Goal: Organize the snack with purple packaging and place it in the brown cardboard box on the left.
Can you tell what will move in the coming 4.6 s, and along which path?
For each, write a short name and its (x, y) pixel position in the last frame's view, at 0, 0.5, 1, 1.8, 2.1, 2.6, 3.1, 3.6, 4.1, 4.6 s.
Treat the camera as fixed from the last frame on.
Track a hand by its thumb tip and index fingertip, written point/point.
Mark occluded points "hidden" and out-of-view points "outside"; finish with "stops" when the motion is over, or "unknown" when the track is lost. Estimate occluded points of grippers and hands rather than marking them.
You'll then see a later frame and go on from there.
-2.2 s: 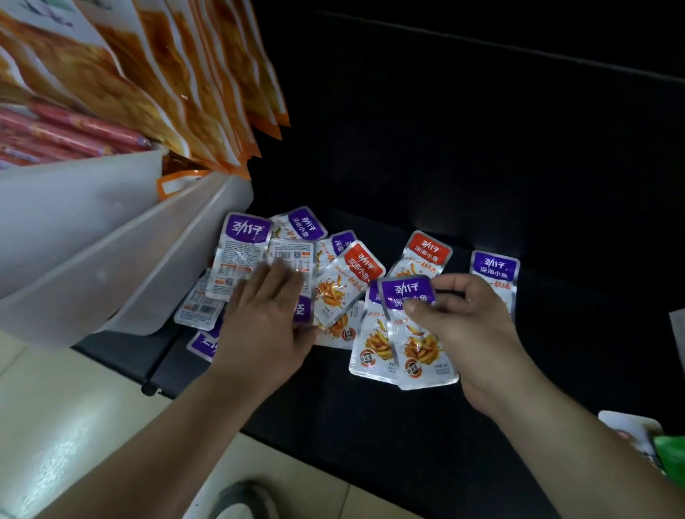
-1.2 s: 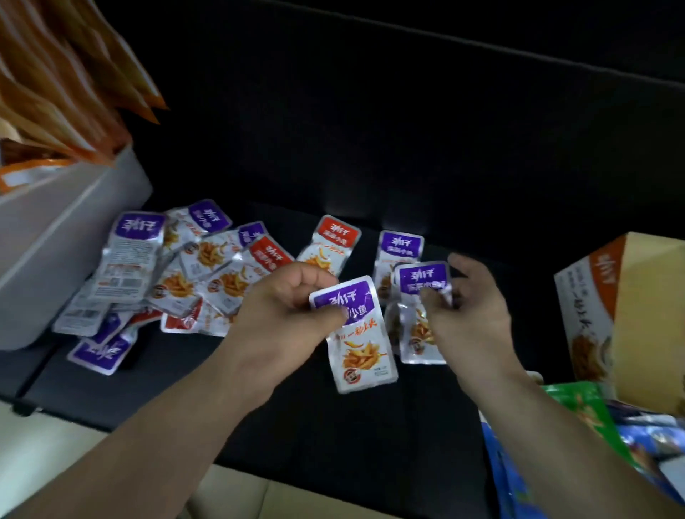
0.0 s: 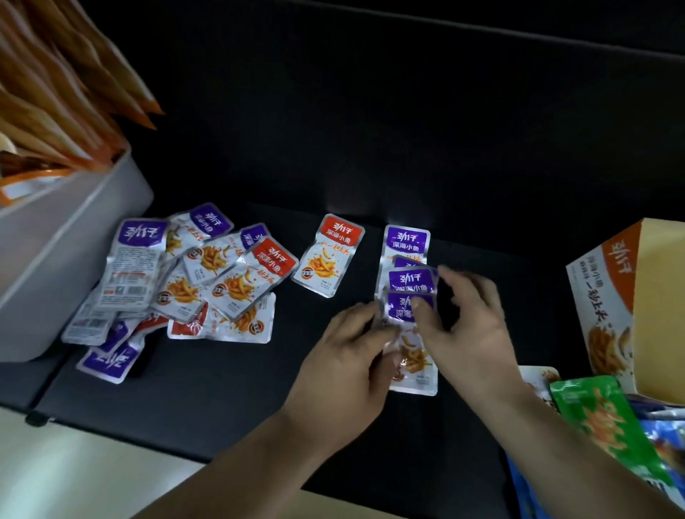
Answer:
purple snack packet: (412, 342) (395, 327) (379, 312) stops
red snack packet: (250, 278) (257, 280) (267, 270) (326, 295) (311, 301) (303, 289) stops
purple snack packet: (225, 254) (225, 254) (225, 254) (225, 254) (234, 263) (294, 318) (313, 335) (385, 377) (421, 388) (403, 383)
red snack packet: hidden hidden hidden hidden hidden (219, 268) (221, 284) (304, 387) (299, 396) (294, 376)
red snack packet: (223, 320) (223, 320) (223, 320) (223, 320) (223, 320) (223, 320) (267, 369) (304, 411) (311, 417) (289, 395)
left hand: (392, 353)/(398, 322) (262, 337)/(249, 300) (242, 303)/(249, 292) (230, 313)/(220, 269) (196, 284)/(209, 282) (228, 337)/(199, 289) (175, 304)/(191, 280) (288, 430)/(299, 419) (284, 420)/(265, 394) (288, 384)/(282, 379)
right hand: (416, 306)/(438, 267) (339, 311)/(362, 270) (290, 259)/(299, 253) (330, 273)/(341, 251) (310, 257)/(316, 267) (310, 291)/(306, 282) (328, 306)/(329, 299) (399, 342)/(399, 334) (435, 358)/(431, 347) (426, 337)/(439, 327)

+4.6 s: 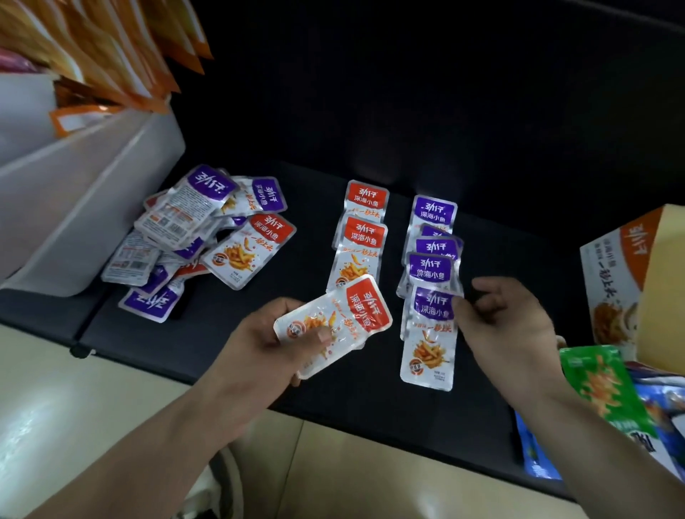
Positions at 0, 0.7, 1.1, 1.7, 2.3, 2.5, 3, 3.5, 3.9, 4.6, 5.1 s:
red snack packet: (358, 255) (358, 255) (358, 255) (354, 235) (359, 242) stops
purple snack packet: (431, 338) (431, 318) stops
red snack packet: (334, 324) (375, 303) (365, 284) (308, 279) (342, 292) (346, 307) (328, 298) (311, 290) stops
red snack packet: (316, 345) (288, 316) (265, 301) (243, 281) (269, 287) (279, 272) (336, 303) (338, 312) (330, 321) hidden hidden
red snack packet: (248, 249) (248, 249) (248, 249) (248, 249) (248, 249) (248, 249) (248, 249) (248, 249) (251, 232) (332, 290) (318, 326)
left hand: (331, 330)/(323, 326) (286, 322)/(277, 312) (263, 301)/(260, 305) (235, 276)/(237, 278) (262, 283)/(259, 265) (266, 305)/(272, 252) (352, 263)/(348, 216) (323, 321)/(325, 295) (265, 270)/(267, 247) (320, 328)/(318, 315) (235, 273)/(238, 252)
right hand: (455, 299)/(468, 290) (387, 276)/(383, 249) (380, 254)/(371, 234) (312, 250)/(308, 245) (358, 272)/(357, 268) (359, 264)/(350, 258) (370, 294)/(353, 282) (346, 307)/(352, 270) (345, 281)/(348, 250) (351, 291)/(347, 291) (320, 273)/(324, 246)

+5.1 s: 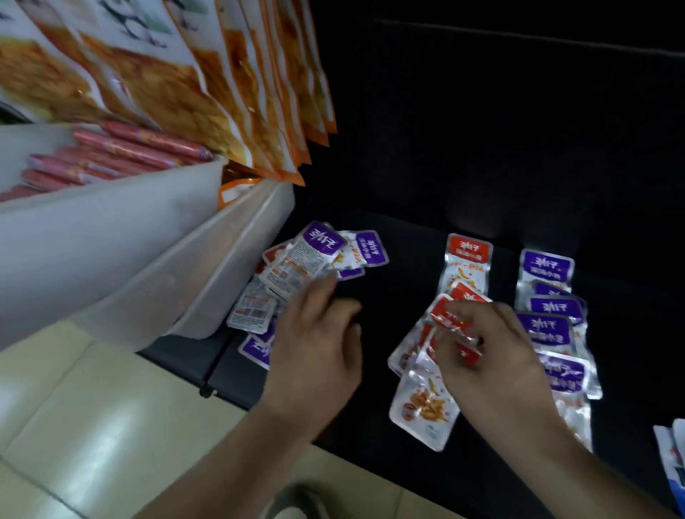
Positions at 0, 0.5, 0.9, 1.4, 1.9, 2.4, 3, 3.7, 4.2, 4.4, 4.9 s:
red snack packet: (433, 391) (452, 389) stops
purple snack packet: (303, 260) (317, 275) (312, 254) (424, 325) (559, 376) (667, 377) outside (663, 376) (675, 378) (656, 382) (619, 375)
purple snack packet: hidden hidden hidden (421, 262) (536, 303) (621, 315) (647, 334) (633, 328) (596, 349) (590, 355) (580, 397)
purple snack packet: (356, 250) (356, 250) (363, 278) (372, 312) (426, 336) (540, 339) (535, 320) (579, 295) stops
left hand: (350, 329)/(352, 307) (313, 317)/(300, 290) (286, 278)/(286, 274) (387, 345)/(396, 333) (424, 329)/(435, 322) (598, 306)/(586, 307) (572, 318)/(556, 308) (646, 317)/(631, 313) (610, 326)/(625, 315) (614, 340)/(630, 324) (624, 356)/(642, 335)
right hand: (441, 336)/(443, 307) (401, 327)/(396, 311) (407, 314)/(404, 303) (425, 302)/(426, 281) (559, 346)/(567, 327) outside outside outside outside outside (658, 356)/outside

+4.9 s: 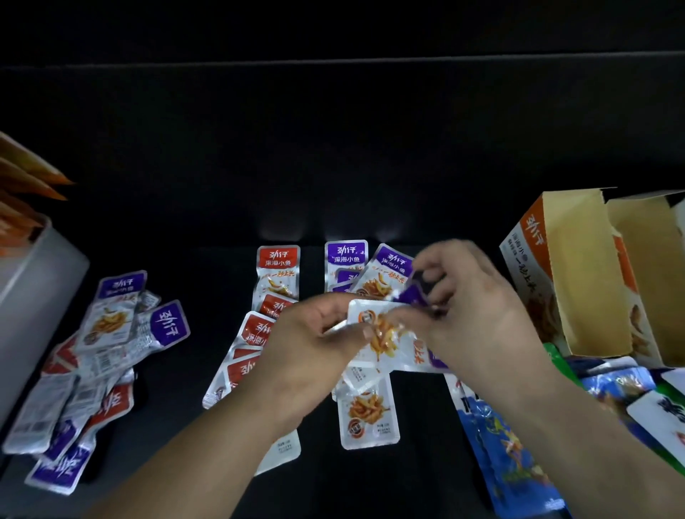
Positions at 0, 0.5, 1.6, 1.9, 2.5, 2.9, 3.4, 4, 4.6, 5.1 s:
red snack packet: (253, 385) (253, 385) (246, 416) (228, 430) stops
purple snack packet: (398, 336) (398, 305) (412, 286) (417, 278) stops
purple snack packet: (369, 369) (376, 282) (389, 269) (390, 268) stops
purple snack packet: (111, 310) (111, 310) (111, 310) (111, 310) (65, 309) (193, 358) (339, 368) (392, 334) (349, 334) (349, 334)
purple snack packet: (139, 338) (139, 338) (139, 338) (139, 338) (85, 307) (161, 341) (311, 320) (346, 358) hidden hidden
red snack packet: hidden hidden hidden hidden hidden (113, 336) (113, 336) (113, 336) (113, 336) (136, 337)
left hand: (369, 326)/(378, 303) (382, 334)/(371, 286) (217, 395)/(225, 367) (109, 391)/(107, 359) (53, 342)/(78, 332) (194, 380)/(178, 355) (309, 362)/(319, 342) (340, 363)/(341, 329) (106, 404)/(106, 378) (109, 385)/(118, 360)
right hand: (384, 319)/(410, 269) (402, 314)/(405, 300) (364, 304)/(381, 291) (142, 365)/(135, 342) (150, 289)/(139, 277) (200, 338)/(202, 326) (339, 354)/(343, 336) (387, 314)/(404, 315) (161, 388)/(154, 397) (156, 383)/(142, 388)

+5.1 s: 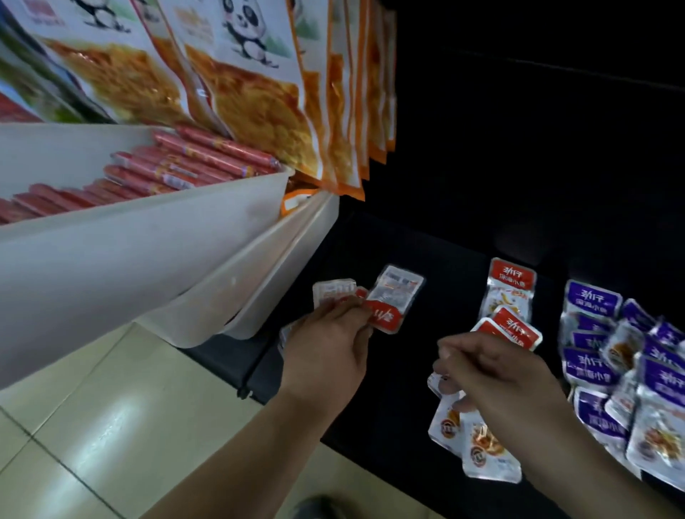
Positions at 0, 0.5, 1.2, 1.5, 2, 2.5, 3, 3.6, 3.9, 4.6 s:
red snack packet: (390, 299) (484, 260) (446, 337) (456, 347) (435, 360) stops
red snack packet: hidden (467, 298) (610, 345) (568, 354) (556, 340) (566, 352) (603, 357) (563, 379) (499, 303) (468, 299)
red snack packet: hidden hidden (566, 377) (545, 392) (529, 376) (468, 343) (477, 309) (451, 311) stops
purple snack packet: hidden (451, 366) (604, 423) (588, 434) (573, 422) (578, 429) (564, 400) (471, 353) (431, 368) (557, 373)
left hand: (364, 330)/(373, 312) (441, 309)/(465, 303) (438, 298)/(447, 285) (470, 317)/(464, 285) (492, 359)/(497, 367) (456, 337)/(456, 335) (473, 301)/(460, 281) (437, 343)/(456, 342) (424, 356)/(433, 340) (507, 373)/(509, 348)
right hand: (445, 355)/(436, 353) (494, 334)/(491, 313) (618, 373)/(616, 363) (590, 387)/(591, 372) (585, 379)/(588, 364) (580, 376)/(587, 360) (584, 362)/(588, 357) (579, 370)/(581, 354) (506, 289)/(518, 286) (588, 379)/(593, 373)

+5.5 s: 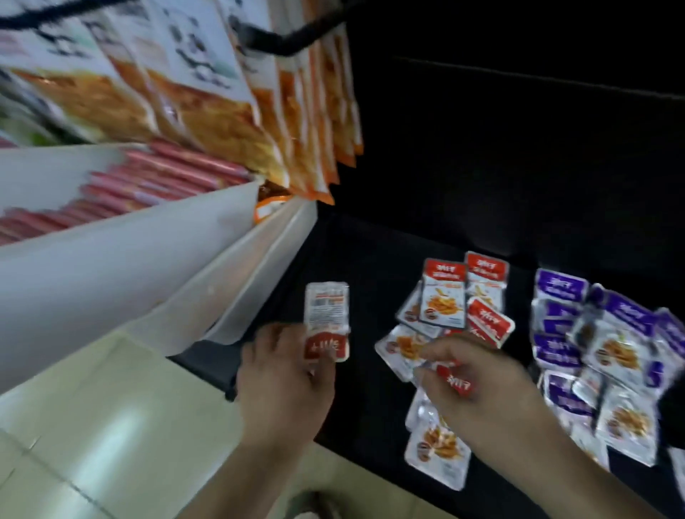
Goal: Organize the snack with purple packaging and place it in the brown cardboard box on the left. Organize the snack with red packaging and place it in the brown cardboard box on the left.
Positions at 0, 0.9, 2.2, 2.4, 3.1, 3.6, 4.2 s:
red snack packet: (488, 322) (488, 322) (488, 322) (488, 322) (488, 322) (429, 304) (361, 283)
red snack packet: (442, 433) (442, 433) (442, 433) (442, 433) (442, 433) (413, 407) (308, 378)
red snack packet: (486, 278) (486, 278) (486, 278) (486, 278) (486, 278) (460, 268) (371, 243)
red snack packet: (407, 348) (407, 348) (407, 348) (407, 348) hidden hidden (288, 299)
red snack packet: (443, 292) (443, 292) (443, 292) (443, 292) (443, 292) (423, 264) (341, 238)
red snack packet: (414, 308) (414, 308) (414, 308) (414, 308) (398, 299) (387, 293) (302, 272)
purple snack packet: hidden (404, 383) outside outside (621, 344) (611, 346) (611, 346)
red snack packet: (326, 321) (426, 347) (632, 382) (584, 387) (460, 317) (414, 304) (327, 266)
left hand: (328, 355)/(310, 336) (415, 343)/(402, 310) (599, 377)/(608, 364) (562, 364)/(565, 352) (476, 415)/(480, 327) (426, 399)/(449, 329) (341, 348)/(380, 288)
right hand: (418, 374)/(415, 364) (465, 349)/(442, 335) outside outside (609, 351)/(657, 323) (426, 296)/(436, 277) (382, 277)/(376, 255)

